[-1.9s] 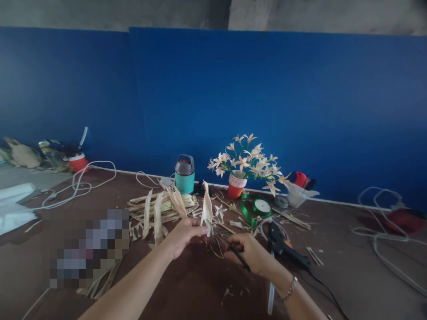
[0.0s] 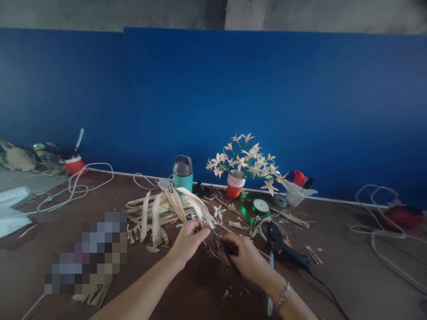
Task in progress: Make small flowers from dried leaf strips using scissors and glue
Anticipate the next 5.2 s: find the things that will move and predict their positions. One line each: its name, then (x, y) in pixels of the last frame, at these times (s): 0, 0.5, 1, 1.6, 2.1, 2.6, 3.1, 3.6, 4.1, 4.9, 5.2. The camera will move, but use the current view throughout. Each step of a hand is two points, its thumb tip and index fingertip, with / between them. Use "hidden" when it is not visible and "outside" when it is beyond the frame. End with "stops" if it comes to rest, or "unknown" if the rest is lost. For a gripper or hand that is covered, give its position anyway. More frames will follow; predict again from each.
pale dried leaf strip: (198, 204) (197, 204) (195, 205) (185, 210) (185, 209) (185, 209) (185, 211) (185, 211) (185, 214) (185, 215) (180, 209)
left hand: (212, 229)/(211, 233) (211, 228)/(212, 233) (209, 224)/(209, 231) (200, 214)/(201, 216) (200, 215)/(202, 217) (201, 215)/(202, 217) (201, 216)/(203, 219) (200, 216)/(201, 219) (202, 217)/(202, 220) (202, 218)/(199, 221) (196, 212)/(194, 214)

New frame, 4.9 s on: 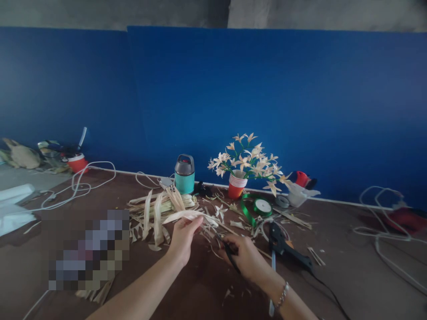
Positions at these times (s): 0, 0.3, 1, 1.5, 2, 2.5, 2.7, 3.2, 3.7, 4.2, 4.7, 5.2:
black-handled scissors: (225, 244) (227, 248) (226, 247) (226, 247) (228, 249) (228, 249) (228, 249) (231, 249) (228, 255) (219, 248) (219, 244) (219, 243)
pale dried leaf strip: (187, 214) (182, 208) (197, 204) (197, 204) (199, 205) (200, 206) (200, 205) (200, 208) (181, 212) (188, 223) (193, 226) (196, 223)
left hand: (204, 218)/(201, 220) (198, 212)/(196, 214) (203, 216)/(203, 219) (206, 219)/(205, 221) (207, 220)/(205, 224) (206, 220)/(205, 226) (206, 220)/(206, 226) (206, 221)/(206, 226) (198, 213)/(198, 213) (200, 215)/(202, 212) (206, 219)/(214, 218) (208, 221)/(216, 221)
right hand: (221, 252)/(222, 254) (222, 259)/(222, 257) (222, 260)/(224, 258) (222, 259)/(224, 258) (223, 261)/(227, 260) (225, 260)/(227, 259) (225, 261)/(227, 260) (230, 257)/(228, 260) (228, 270)/(226, 264) (210, 259)/(211, 250) (210, 251)/(210, 247) (211, 249)/(209, 244)

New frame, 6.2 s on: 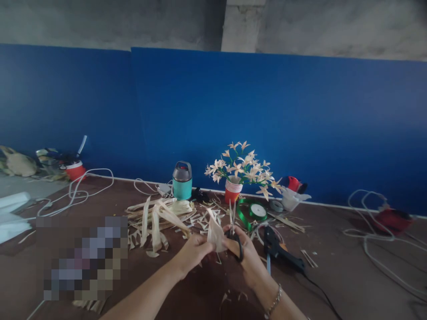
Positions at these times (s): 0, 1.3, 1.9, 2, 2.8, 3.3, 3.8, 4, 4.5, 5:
black-handled scissors: (233, 231) (235, 229) (218, 245) stops
pale dried leaf strip: (215, 232) (210, 228) (202, 222) stops
left hand: (218, 245)/(220, 255) (213, 230)/(212, 239) (204, 223)/(204, 225) (205, 223)/(204, 224) (204, 221)/(204, 221) (204, 221)/(204, 221) (201, 219)/(201, 222) (200, 219)/(198, 222) stops
right hand: (222, 238)/(226, 232) (227, 234)/(227, 231) (212, 254)/(213, 251) (212, 253)/(213, 251) (211, 252)/(214, 251) (210, 253)/(214, 252) (211, 255)/(215, 254) stops

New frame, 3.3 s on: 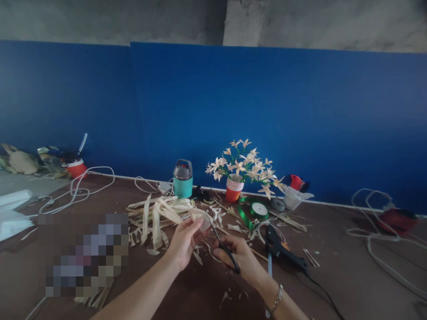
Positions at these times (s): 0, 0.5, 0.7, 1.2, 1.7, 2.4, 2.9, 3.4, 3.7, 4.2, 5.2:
black-handled scissors: (220, 244) (221, 243) (221, 244) (221, 245) (220, 245) (222, 247) (223, 248) (223, 249) stops
pale dried leaf strip: (202, 219) (202, 218) (201, 218) (201, 219) (201, 218) (198, 217) (197, 217) (197, 217) (193, 215) (196, 216) (198, 219)
left hand: (204, 219)/(204, 219) (202, 218)/(202, 220) (201, 218)/(198, 220) (201, 218)/(199, 221) (201, 218)/(198, 223) (202, 220)/(201, 222) (202, 223)/(202, 223) (201, 223)/(202, 224) (195, 218)/(196, 220) stops
right hand: (211, 252)/(215, 250) (211, 253)/(216, 252) (211, 255)/(216, 253) (211, 255)/(217, 255) (212, 255)/(218, 256) (213, 256)/(218, 257) (214, 259)/(220, 258) (215, 259)/(221, 261) (214, 262)/(219, 262) stops

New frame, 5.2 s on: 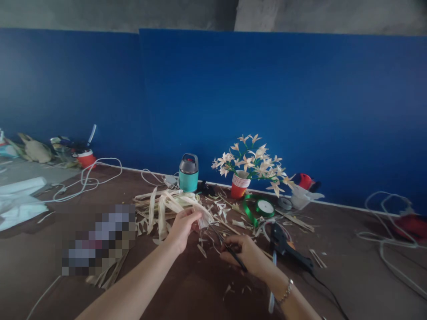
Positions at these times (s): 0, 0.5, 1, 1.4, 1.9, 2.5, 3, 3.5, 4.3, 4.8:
pale dried leaf strip: (204, 213) (206, 216) (207, 218) (206, 219) (206, 219) (208, 222) (201, 214) (200, 220) (202, 223) (202, 224)
left hand: (202, 213)/(203, 214) (205, 213)/(203, 216) (206, 211)/(205, 211) (206, 211)/(205, 213) (204, 211)/(202, 213) (205, 213)/(202, 216) (199, 208)/(198, 210) (203, 211)/(204, 215) (207, 216)/(206, 221) (206, 218)/(208, 222)

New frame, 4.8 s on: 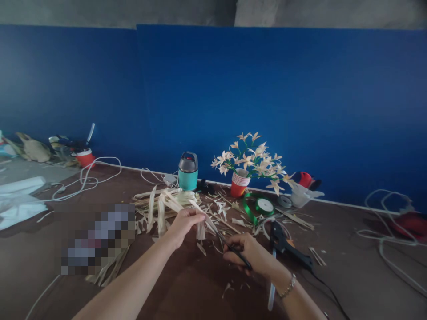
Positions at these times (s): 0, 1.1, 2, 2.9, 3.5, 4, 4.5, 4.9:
right hand: (223, 257)/(226, 256) (216, 255)/(220, 253) (217, 246)/(223, 248) (218, 248)/(224, 250) (218, 249)/(224, 252) (219, 251)/(225, 253) (220, 253)/(225, 255) (221, 255)/(227, 255)

